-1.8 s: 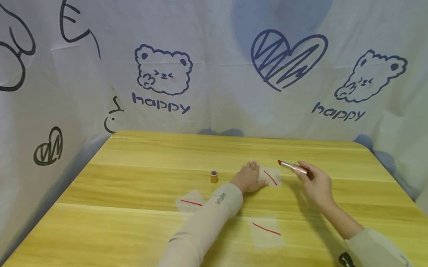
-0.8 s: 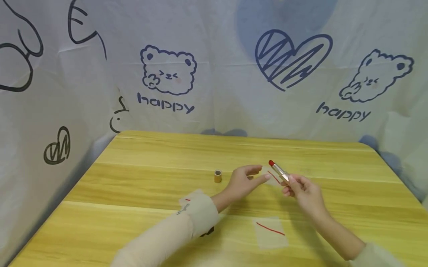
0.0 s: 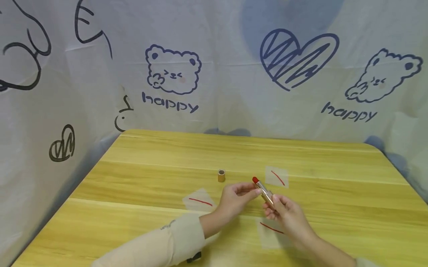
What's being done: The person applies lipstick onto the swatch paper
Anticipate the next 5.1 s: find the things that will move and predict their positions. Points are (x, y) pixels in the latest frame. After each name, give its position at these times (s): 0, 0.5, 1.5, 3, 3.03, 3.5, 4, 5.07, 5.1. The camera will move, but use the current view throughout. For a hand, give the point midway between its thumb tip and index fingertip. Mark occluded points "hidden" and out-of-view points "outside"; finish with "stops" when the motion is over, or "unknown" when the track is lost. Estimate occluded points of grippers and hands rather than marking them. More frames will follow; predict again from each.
red lipstick in gold tube: (265, 193) (256, 201) (249, 207) stops
left hand: (255, 185) (250, 191) (248, 195) stops
right hand: (264, 193) (255, 200) (242, 208) (241, 207) (241, 207) (241, 208) stops

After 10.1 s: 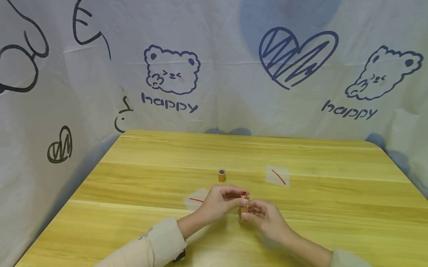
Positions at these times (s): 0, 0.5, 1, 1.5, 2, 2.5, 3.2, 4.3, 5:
red lipstick in gold tube: (244, 207) (243, 205) (245, 202) (247, 197) stops
gold lipstick cap: (222, 176) (222, 176) (222, 176) (222, 176) (222, 175) (222, 174) (221, 174) (229, 174) (232, 180)
left hand: (244, 195) (243, 193) (240, 189) (224, 169) (221, 170) (223, 173) (223, 174) (229, 174) (232, 177)
right hand: (239, 207) (239, 206) (240, 204) (242, 198) stops

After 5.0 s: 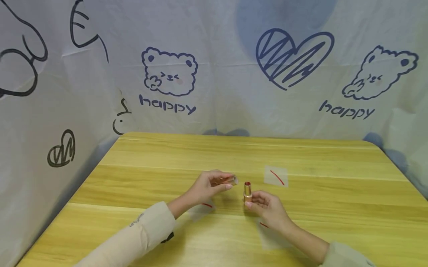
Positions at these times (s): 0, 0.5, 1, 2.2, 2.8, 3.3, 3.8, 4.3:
red lipstick in gold tube: (247, 196) (247, 198) (246, 199) (247, 195) (244, 179) (241, 174) (240, 176) hidden
gold lipstick cap: (230, 181) (233, 185) (237, 183) (245, 184) (243, 170) (241, 166) (240, 169) hidden
left hand: (231, 178) (232, 181) (234, 179) (243, 177) (241, 166) stops
right hand: (243, 197) (242, 199) (242, 199) (243, 193) (240, 181) (237, 177) (235, 178) unknown

